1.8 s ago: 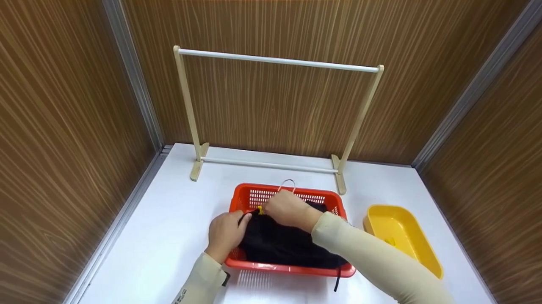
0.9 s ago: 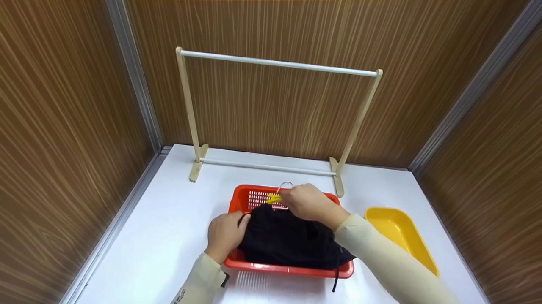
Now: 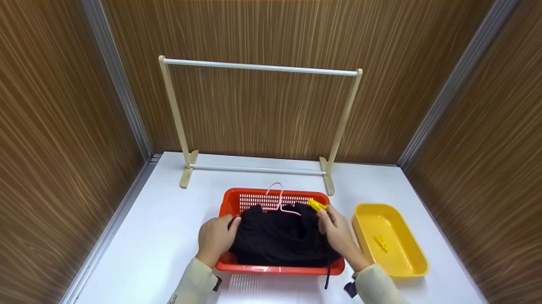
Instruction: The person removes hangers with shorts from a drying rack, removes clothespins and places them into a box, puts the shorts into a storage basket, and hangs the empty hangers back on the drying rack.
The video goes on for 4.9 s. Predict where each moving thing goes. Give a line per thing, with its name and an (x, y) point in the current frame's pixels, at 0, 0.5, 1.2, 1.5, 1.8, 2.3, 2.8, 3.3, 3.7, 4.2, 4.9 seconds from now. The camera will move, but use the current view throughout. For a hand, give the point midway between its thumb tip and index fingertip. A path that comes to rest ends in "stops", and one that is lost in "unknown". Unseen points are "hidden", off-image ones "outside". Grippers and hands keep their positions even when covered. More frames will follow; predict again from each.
yellow clothespin: (317, 205) (319, 207) (320, 211) (322, 207) (320, 208) (323, 211) (319, 212) (319, 216) (317, 220) (358, 214) (402, 234)
right hand: (324, 211) (327, 215) (325, 207) (326, 204) (326, 205) (333, 209) (329, 208) (331, 208) (329, 213) (365, 220) (404, 228)

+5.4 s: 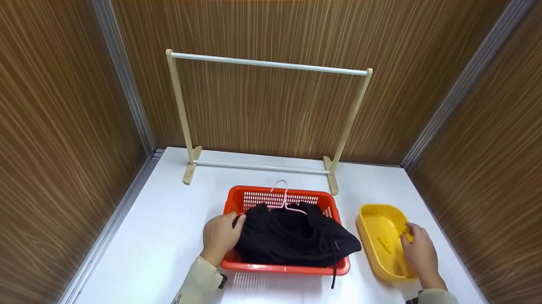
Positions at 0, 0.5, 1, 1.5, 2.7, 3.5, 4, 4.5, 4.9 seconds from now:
yellow clothespin: (405, 232) (401, 229) (405, 226) (407, 225) (393, 238) stops
right hand: (407, 228) (405, 223) (410, 221) (411, 218) (361, 203) (326, 220) stops

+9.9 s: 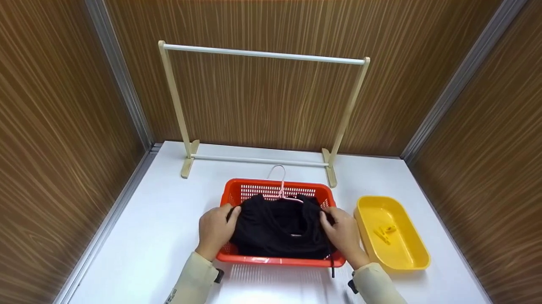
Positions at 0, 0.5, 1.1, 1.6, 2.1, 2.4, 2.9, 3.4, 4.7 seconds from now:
pink hanger: (282, 198) (282, 199) (278, 195) (271, 192) (258, 186) (258, 185) (258, 190) stops
left hand: (240, 211) (243, 211) (237, 209) (227, 205) (216, 202) (215, 204) (213, 208) stops
right hand: (326, 209) (327, 208) (328, 204) (331, 203) (348, 200) (354, 204) (364, 208) (367, 212) (355, 219)

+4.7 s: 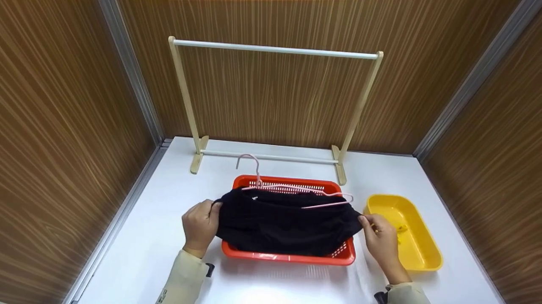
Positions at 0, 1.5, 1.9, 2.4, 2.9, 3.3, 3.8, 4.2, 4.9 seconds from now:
black shorts: (287, 224) (275, 224) stops
pink hanger: (267, 188) (282, 192) stops
left hand: (221, 205) (241, 196) stops
right hand: (365, 217) (338, 201) (333, 208) stops

